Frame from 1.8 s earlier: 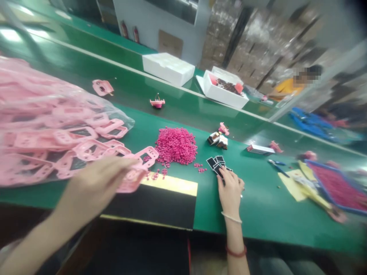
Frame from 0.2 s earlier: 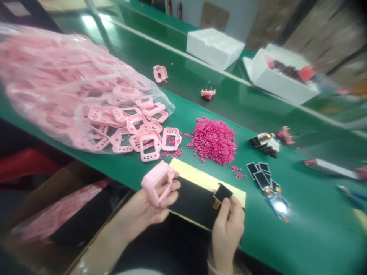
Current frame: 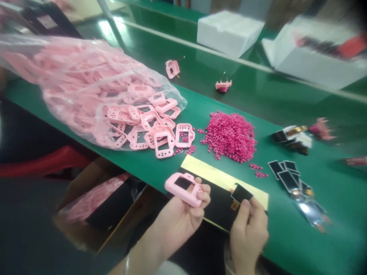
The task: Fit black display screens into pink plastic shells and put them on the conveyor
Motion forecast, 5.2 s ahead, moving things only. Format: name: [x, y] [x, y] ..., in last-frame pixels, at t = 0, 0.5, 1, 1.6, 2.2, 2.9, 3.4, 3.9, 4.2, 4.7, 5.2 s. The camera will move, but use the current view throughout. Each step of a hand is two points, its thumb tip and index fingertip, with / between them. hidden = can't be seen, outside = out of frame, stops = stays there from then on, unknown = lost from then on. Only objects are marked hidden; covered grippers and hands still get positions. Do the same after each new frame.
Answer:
pink plastic shell: [183, 189] [208, 213] [211, 217] [208, 218] [203, 215] [205, 214] [210, 201] [212, 205] stops
black display screen: [242, 195] [240, 223] [210, 220] [212, 218] [206, 215] [211, 214] [213, 201] [218, 205] [214, 202] stops
left hand: [198, 187]/[198, 184] [204, 190]/[210, 195] [206, 193]/[214, 202] [205, 203]/[209, 203] [198, 202]/[197, 205] [204, 197]/[201, 200] [207, 190]/[207, 191] [214, 193]/[213, 194] [211, 189]/[215, 192] [211, 189]/[213, 191] [210, 188]/[209, 190]
right hand: [245, 203]/[244, 198] [246, 223]/[247, 215] [220, 225]/[216, 224] [221, 212]/[217, 194] [213, 208]/[211, 194] [237, 211]/[233, 198] [273, 216]/[273, 219] [225, 208]/[222, 214] [222, 208]/[220, 214] [220, 205]/[218, 208] [241, 163]/[237, 158]

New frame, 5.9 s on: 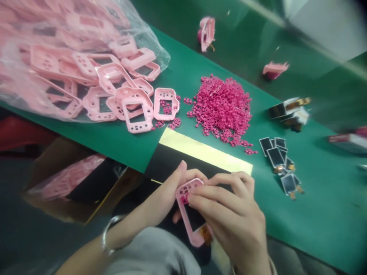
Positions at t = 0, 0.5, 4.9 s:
pink plastic shell: [194, 213] [197, 227] hidden
black display screen: [195, 217] [197, 227] hidden
left hand: [187, 160]/[206, 192] [200, 173]/[211, 207] unknown
right hand: [197, 199]/[187, 202] [199, 226]/[189, 205] unknown

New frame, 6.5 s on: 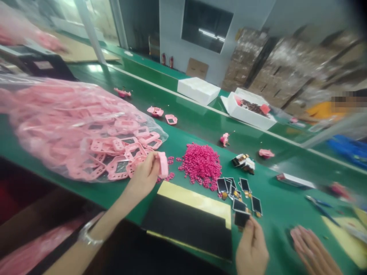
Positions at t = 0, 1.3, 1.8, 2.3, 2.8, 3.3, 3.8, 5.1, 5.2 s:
pink plastic shell: [162, 165] [188, 243] [188, 245] [188, 243] [182, 242] [183, 242] [182, 241] [187, 233] [187, 233]
black display screen: [242, 219] [187, 245] [185, 247] [192, 242] [187, 239] [186, 239] [186, 240] [186, 234] [185, 234]
left hand: [162, 163]/[165, 162] [184, 222]/[190, 224] [184, 221]/[189, 227] [189, 225]/[187, 228] [185, 227]/[180, 229] [182, 228]/[181, 231] [182, 224]/[180, 229] [183, 217]/[187, 219] [183, 217]/[188, 220]
right hand: [245, 221]/[242, 216] [199, 253]/[191, 252] [196, 255]/[188, 255] [201, 238]/[202, 215] [197, 233]/[190, 220] [189, 227]/[187, 223] [193, 229]/[188, 220] [194, 239]/[189, 241] [193, 239]/[188, 242]

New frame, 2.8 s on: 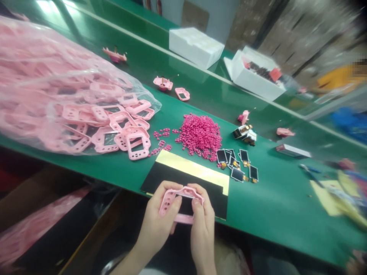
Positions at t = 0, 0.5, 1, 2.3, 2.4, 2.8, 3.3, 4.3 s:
pink plastic shell: [182, 205] [182, 205] [182, 205] [186, 199] [186, 199] [186, 198] [186, 199] [180, 193]
black display screen: [186, 205] [186, 205] [185, 205] [185, 200] [185, 200] [185, 200] [186, 202] [182, 193]
left hand: [183, 195]/[179, 196] [181, 195]/[180, 198] [181, 192]/[179, 196] [181, 186]/[186, 187] [181, 186]/[187, 188] [181, 185]/[187, 187] [180, 188]/[183, 190] [167, 180]/[177, 180]
right hand: [196, 198]/[189, 188] [188, 194]/[185, 191] [192, 196]/[186, 188] [193, 203]/[189, 206] [192, 204]/[188, 206] [192, 201]/[188, 205] [196, 196]/[194, 186] [207, 181]/[204, 180]

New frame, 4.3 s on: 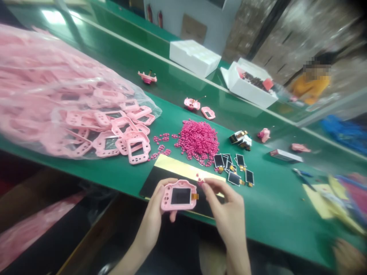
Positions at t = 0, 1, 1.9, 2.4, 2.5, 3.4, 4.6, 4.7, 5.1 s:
pink plastic shell: [179, 196] [187, 199] [256, 215] [288, 223] [288, 223] hidden hidden hidden hidden
black display screen: [181, 196] [189, 198] [257, 215] [288, 222] [288, 222] hidden hidden hidden hidden
pink plastic shell: [138, 150] [138, 150] [151, 174] [160, 191] [160, 191] [185, 208] [184, 208] [183, 207] [182, 211]
black display screen: [249, 177] [249, 177] [249, 177] [254, 176] [251, 170] [186, 211] [189, 209] [188, 208] [187, 212]
small magenta button piece: [200, 180] [174, 203] hidden hidden hidden hidden hidden hidden hidden
left hand: [166, 184]/[176, 184] [175, 200]/[177, 191] unknown
right hand: [205, 185]/[203, 183] [181, 208]/[187, 200] [267, 193]/[265, 186] [257, 173]/[252, 172] [256, 169]/[249, 168] [196, 210]/[194, 210] [195, 203]/[196, 185] [194, 201]/[193, 186] [196, 201]/[191, 187]

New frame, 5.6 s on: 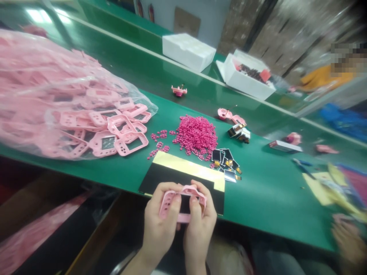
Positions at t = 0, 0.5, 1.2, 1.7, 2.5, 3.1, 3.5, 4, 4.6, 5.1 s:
pink plastic shell: [182, 204] [180, 198] [183, 189] [189, 189] [184, 190] [183, 187] [187, 187] [184, 191] [189, 196] hidden
black display screen: [185, 204] [182, 200] [186, 190] [188, 190] [185, 191] [185, 186] [190, 184] [187, 190] [192, 197] hidden
small magenta button piece: hidden hidden hidden hidden [209, 158] [198, 184] [176, 188] [170, 196] hidden hidden
left hand: [178, 194]/[178, 196] [180, 187]/[175, 188] [183, 179]/[180, 180] [185, 177]/[187, 178] [181, 179]/[181, 179] [169, 178]/[178, 178] [170, 187]/[178, 181] [178, 188]/[174, 187] [190, 189]/[188, 188] [121, 146]/[121, 146]
right hand: [193, 195]/[191, 184] [189, 188]/[187, 181] [212, 189]/[213, 189] [199, 195]/[195, 201] [212, 160]/[210, 156] [200, 187]/[201, 192] [180, 194]/[180, 197] [183, 201]/[194, 191] [200, 188]/[194, 181] unknown

